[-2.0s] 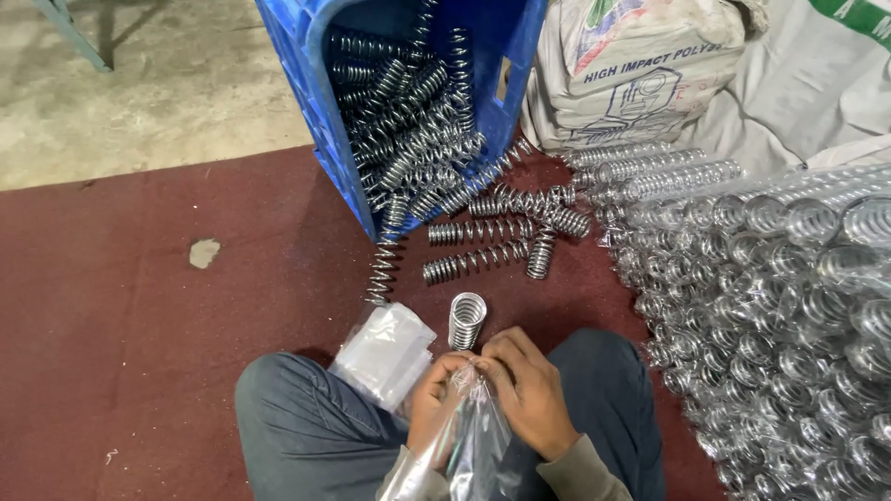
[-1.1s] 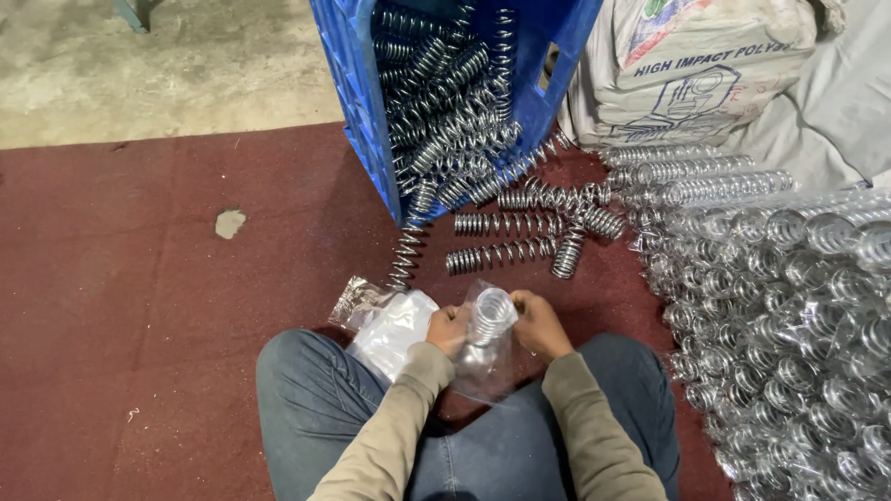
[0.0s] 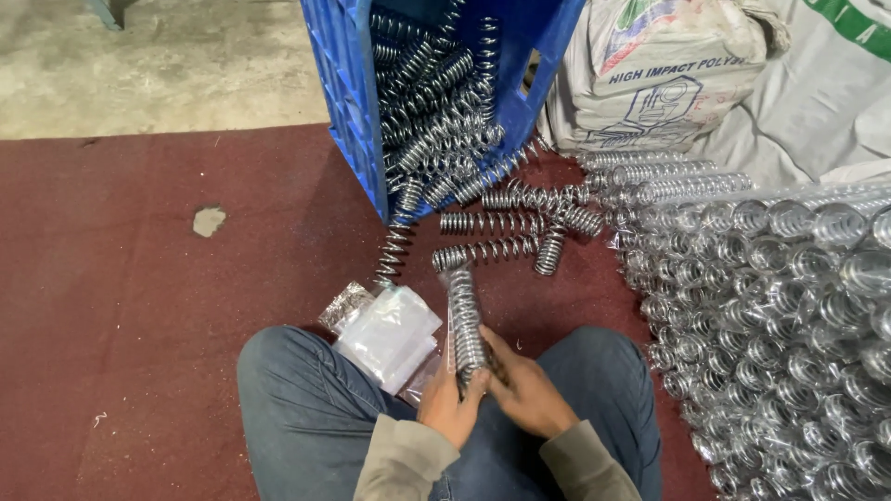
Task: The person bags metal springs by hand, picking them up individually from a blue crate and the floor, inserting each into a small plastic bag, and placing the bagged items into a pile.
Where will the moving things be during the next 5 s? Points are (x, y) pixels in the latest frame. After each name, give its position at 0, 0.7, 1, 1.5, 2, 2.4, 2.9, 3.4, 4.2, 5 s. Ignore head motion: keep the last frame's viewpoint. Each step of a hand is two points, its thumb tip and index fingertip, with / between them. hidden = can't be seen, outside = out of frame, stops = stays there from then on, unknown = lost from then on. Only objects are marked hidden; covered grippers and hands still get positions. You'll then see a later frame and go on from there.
metal coil spring: (465, 323) (480, 341) (473, 364) (514, 340) (715, 195) (723, 203) (716, 207) hidden hidden hidden
metal coil spring: (394, 248) (394, 248) (394, 248) (394, 248) (394, 248) (385, 286) (389, 287) (437, 283) (452, 337) (452, 337)
small clear plastic bag: (464, 320) (485, 338) (463, 362) (507, 344) (716, 197) (724, 204) (717, 208) hidden hidden hidden
small clear plastic bag: (422, 383) (422, 383) (422, 383) (422, 383) (422, 383) (422, 383) (422, 383) (422, 383) (401, 359) (411, 440)
left hand: (481, 371)/(452, 329) (508, 319)/(509, 320) (524, 367)/(514, 336) (320, 372)/(305, 358) (351, 377)/(326, 356) (390, 345)/(356, 315) (388, 342)/(369, 311) (423, 333)/(425, 290) (382, 344)/(361, 365) (424, 358)/(440, 377)
right hand: (479, 373)/(481, 325) (483, 348)/(481, 346) (515, 355)/(484, 301) (556, 332)/(518, 327) (657, 202)/(670, 206) (671, 211)/(675, 194) (655, 213)/(672, 204) (413, 304)/(429, 261) (403, 349)/(415, 286) (465, 378)/(463, 391)

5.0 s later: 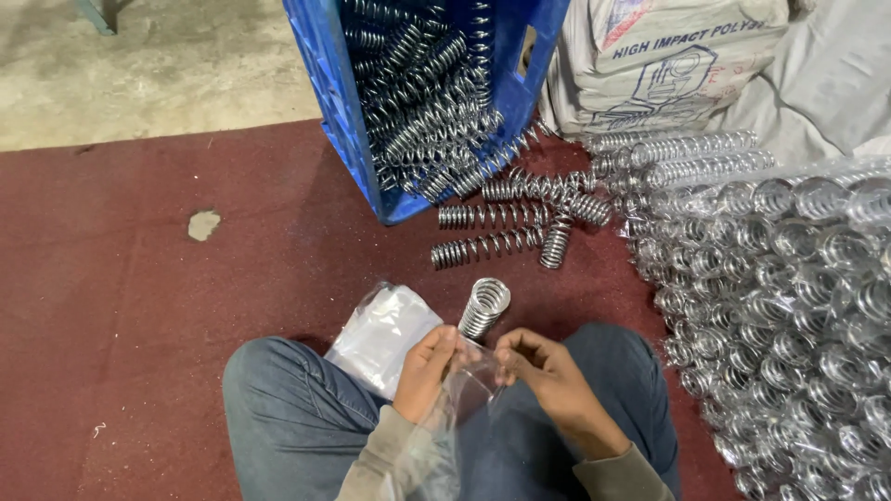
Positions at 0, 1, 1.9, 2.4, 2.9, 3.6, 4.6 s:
metal coil spring: (483, 309) (492, 311) (475, 382) (546, 241) (745, 193) hidden hidden
metal coil spring: (575, 203) (575, 203) (575, 203) (575, 203) (575, 203) (541, 229) (470, 324)
metal coil spring: (519, 189) (519, 189) (519, 189) (519, 189) (519, 189) (518, 213) (522, 206)
small clear plastic bag: (445, 411) (496, 300) (477, 382) (542, 241) (747, 194) hidden hidden
left hand: (452, 331)/(469, 351) (483, 347)/(484, 298) (516, 370)/(516, 368) (301, 395)/(320, 384) (280, 426)/(290, 403) (368, 357)/(357, 340) (335, 318)/(334, 313)
right hand: (496, 349)/(495, 363) (502, 338)/(497, 342) (500, 365)/(503, 342) (599, 247)/(579, 222) (690, 204)/(721, 191) (579, 235)/(579, 238) (461, 350)/(457, 319)

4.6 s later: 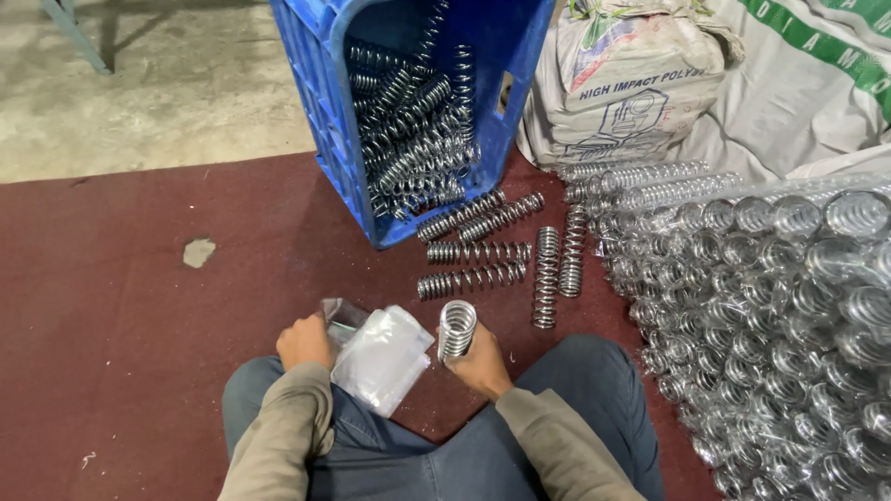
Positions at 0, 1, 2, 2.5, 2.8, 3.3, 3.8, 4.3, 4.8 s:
metal coil spring: (457, 330) (461, 321) (470, 341) (471, 339) (473, 329) (470, 359) (482, 351) (668, 139) hidden
metal coil spring: (546, 277) (546, 277) (546, 277) (546, 277) (546, 277) (546, 277) (546, 277) (546, 277) (528, 277)
small clear plastic bag: (341, 320) (453, 442) (471, 364) (475, 363) (474, 333) (471, 362) (484, 351) (669, 139) hidden
small clear plastic bag: hidden hidden hidden hidden hidden hidden (418, 373) (418, 373) (466, 402)
left hand: (324, 336)/(322, 331) (463, 364)/(462, 338) (448, 344)/(450, 353) (452, 363)/(454, 339) (455, 384)/(455, 335) (497, 371)/(480, 321) (508, 362)/(481, 326) (420, 349)/(390, 332) (468, 415)/(467, 399)
right hand: (448, 359)/(444, 329) (466, 351)/(466, 353) (481, 343)/(479, 336) (478, 363)/(479, 336) (460, 387)/(460, 355) (473, 334)/(469, 332) (485, 346)/(464, 330) (683, 162)/(671, 140) (548, 324)/(547, 304)

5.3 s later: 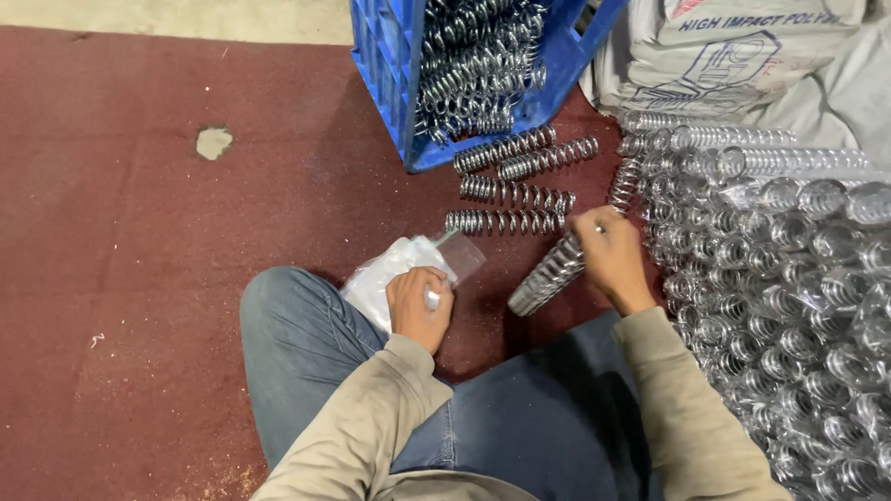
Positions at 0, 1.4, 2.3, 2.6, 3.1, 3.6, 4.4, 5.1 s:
metal coil spring: (551, 273) (503, 306) (502, 302) (502, 296) (523, 284) (514, 321) (653, 174) hidden
metal coil spring: (505, 221) (505, 221) (505, 221) (505, 221) (505, 221) (505, 221) (505, 221) (508, 250)
small clear plastic bag: (448, 264) (506, 436) (499, 330) (524, 300) (541, 277) (544, 336) (660, 169) hidden
left hand: (447, 285)/(435, 297) (511, 353)/(513, 348) (483, 292)/(475, 300) (470, 293)/(466, 299) (493, 325)/(501, 294) (526, 332)/(540, 284) (375, 279)/(358, 250) (391, 307)/(375, 284)
right hand: (575, 220)/(576, 236) (524, 347)/(525, 355) (503, 301)/(503, 296) (498, 302)/(503, 291) (504, 342)/(506, 313) (524, 315)/(521, 309) (721, 195)/(696, 166) (554, 266)/(555, 222)

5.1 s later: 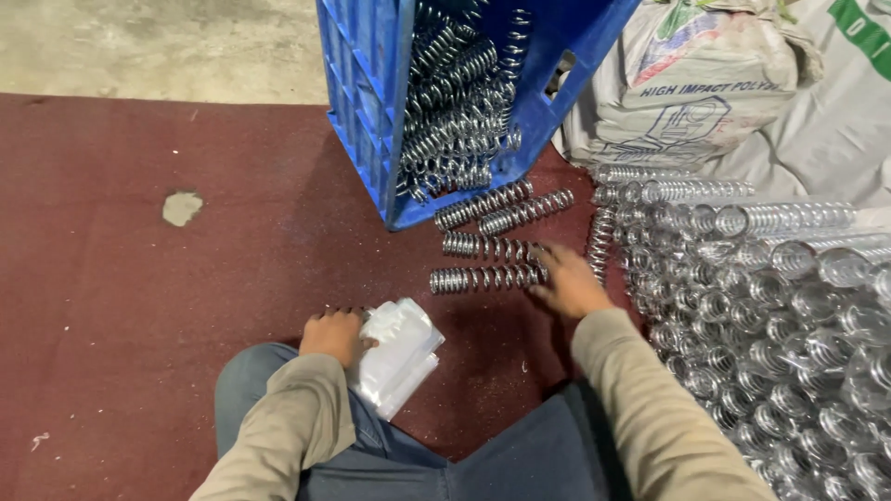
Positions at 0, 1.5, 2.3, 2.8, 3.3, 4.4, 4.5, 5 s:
metal coil spring: (487, 278) (488, 346) (500, 344) (500, 344) (475, 335) (482, 319) (482, 301) (483, 334)
small clear plastic bag: hidden hidden (459, 441) (455, 422) (462, 355) (483, 306) (481, 294) (481, 331)
left hand: (374, 341)/(357, 318) (344, 301)/(344, 301) (471, 372)/(470, 351) (458, 349)/(468, 362) (458, 314)/(458, 333) (470, 358)/(468, 322) (480, 352)/(465, 325) (491, 326)/(504, 322)
right hand: (533, 292)/(531, 249) (468, 310)/(484, 290) (529, 389)/(508, 387) (512, 375)/(504, 385) (497, 320)/(490, 330) (485, 368)/(466, 340) (472, 374)/(478, 320) (479, 354)/(472, 352)

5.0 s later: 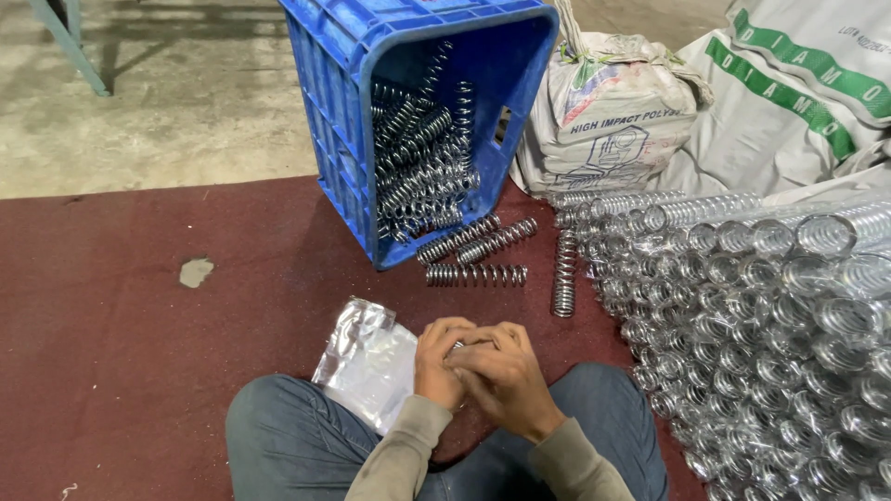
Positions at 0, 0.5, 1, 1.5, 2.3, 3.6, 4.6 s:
metal coil spring: (458, 351) (481, 356) (717, 206) hidden hidden hidden hidden
metal coil spring: (564, 273) (564, 273) (564, 273) (567, 279) (448, 362) (452, 372) (446, 371)
small clear plastic bag: (458, 351) (478, 358) (717, 206) hidden hidden hidden hidden
small clear plastic bag: hidden hidden hidden (345, 345) (345, 316) (428, 441) (438, 352)
left hand: (470, 348)/(480, 342) (432, 392)/(432, 366) (294, 396)/(296, 393) (320, 377)/(304, 369) (316, 312)/(318, 303) (426, 384)/(438, 397) (418, 402)/(423, 365)
right hand: (455, 367)/(449, 367) (515, 340)/(485, 333) (679, 206)/(688, 207) (555, 311)/(585, 302) (429, 398)/(438, 371) (467, 396)/(463, 409) (458, 374)/(450, 351)

